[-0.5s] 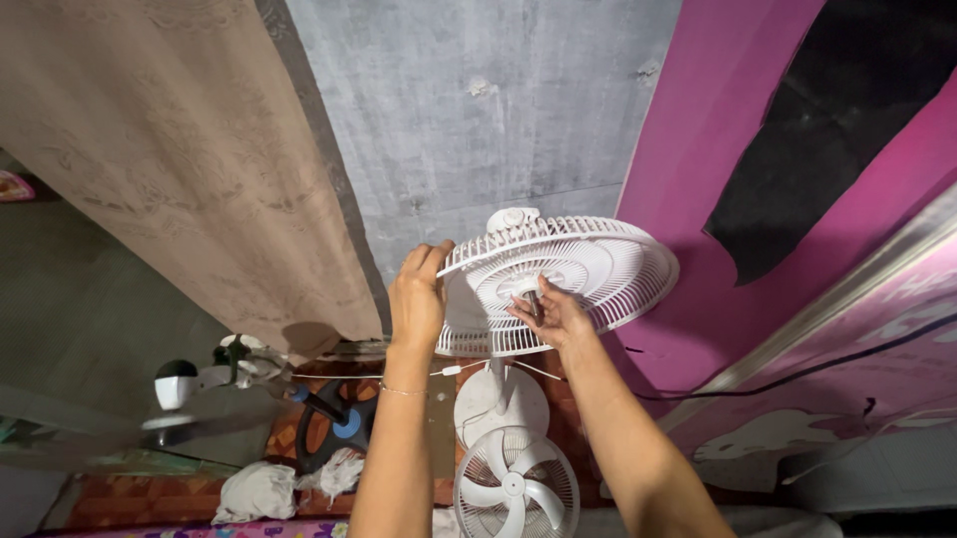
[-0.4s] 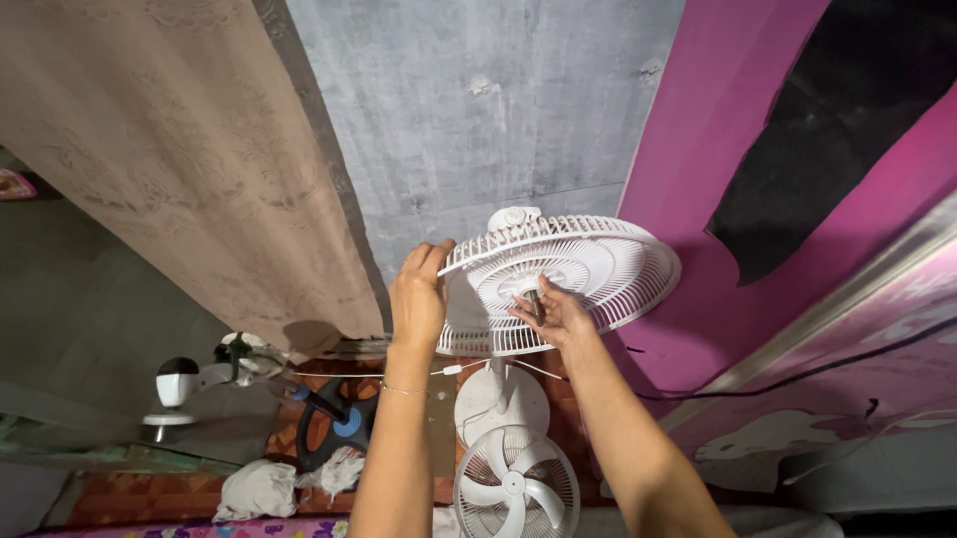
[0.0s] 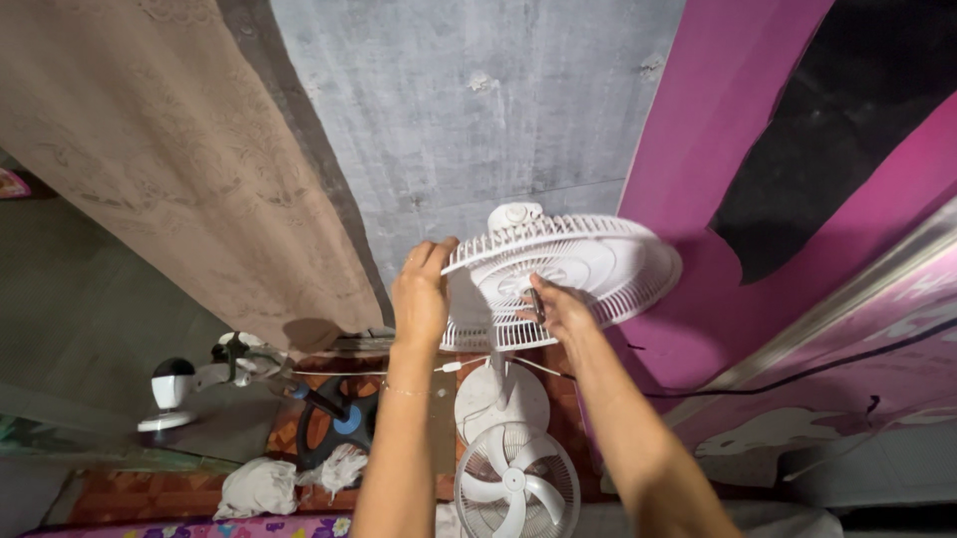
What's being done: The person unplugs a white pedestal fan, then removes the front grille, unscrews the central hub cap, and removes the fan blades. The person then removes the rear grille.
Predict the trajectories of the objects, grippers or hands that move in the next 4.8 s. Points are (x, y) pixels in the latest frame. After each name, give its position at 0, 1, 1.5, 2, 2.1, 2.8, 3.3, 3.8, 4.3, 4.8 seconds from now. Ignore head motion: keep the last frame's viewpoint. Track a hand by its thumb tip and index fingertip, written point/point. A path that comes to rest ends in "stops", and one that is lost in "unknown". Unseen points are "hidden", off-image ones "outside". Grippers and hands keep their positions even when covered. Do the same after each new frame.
right hand: (535, 279)/(528, 277) (526, 312)/(544, 278) (562, 286)/(527, 297) (548, 277)/(527, 293) (545, 278)/(532, 294) (523, 298)/(542, 283) (513, 317)/(523, 283) (559, 304)/(536, 311) (552, 284)/(537, 295) (556, 285)/(557, 279)

